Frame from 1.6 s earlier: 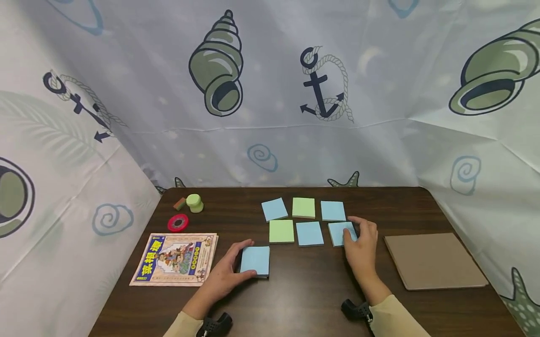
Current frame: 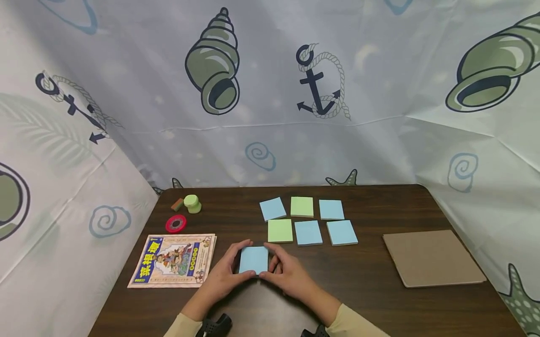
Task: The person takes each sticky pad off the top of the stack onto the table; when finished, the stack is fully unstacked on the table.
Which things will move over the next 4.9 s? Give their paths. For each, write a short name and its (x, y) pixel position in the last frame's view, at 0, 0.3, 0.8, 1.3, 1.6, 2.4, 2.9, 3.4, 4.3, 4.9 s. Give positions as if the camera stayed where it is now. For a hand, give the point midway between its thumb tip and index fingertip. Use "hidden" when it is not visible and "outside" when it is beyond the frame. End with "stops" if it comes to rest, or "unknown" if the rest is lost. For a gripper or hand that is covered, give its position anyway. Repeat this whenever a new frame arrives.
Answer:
blue sticky pad: (253, 260) (254, 261) (256, 259) (266, 255) (268, 258) (292, 258) (290, 264) stops
right hand: (254, 258) (255, 258) (258, 258) (258, 257) (261, 256) (285, 250) (282, 255) (280, 257) (255, 255) (256, 259)

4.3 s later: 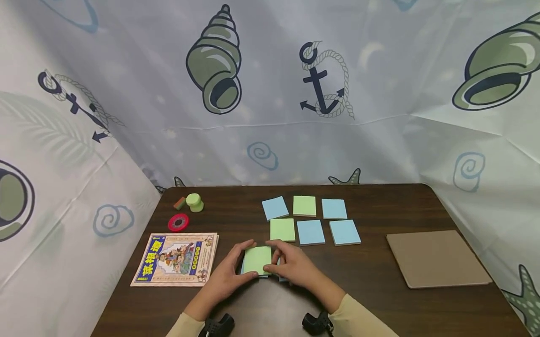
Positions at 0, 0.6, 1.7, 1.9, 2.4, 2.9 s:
green sticky pad: (257, 260) (257, 261) (261, 261) (259, 269) (261, 265) (282, 238)
right hand: (257, 255) (258, 259) (260, 260) (261, 260) (263, 258) (284, 234)

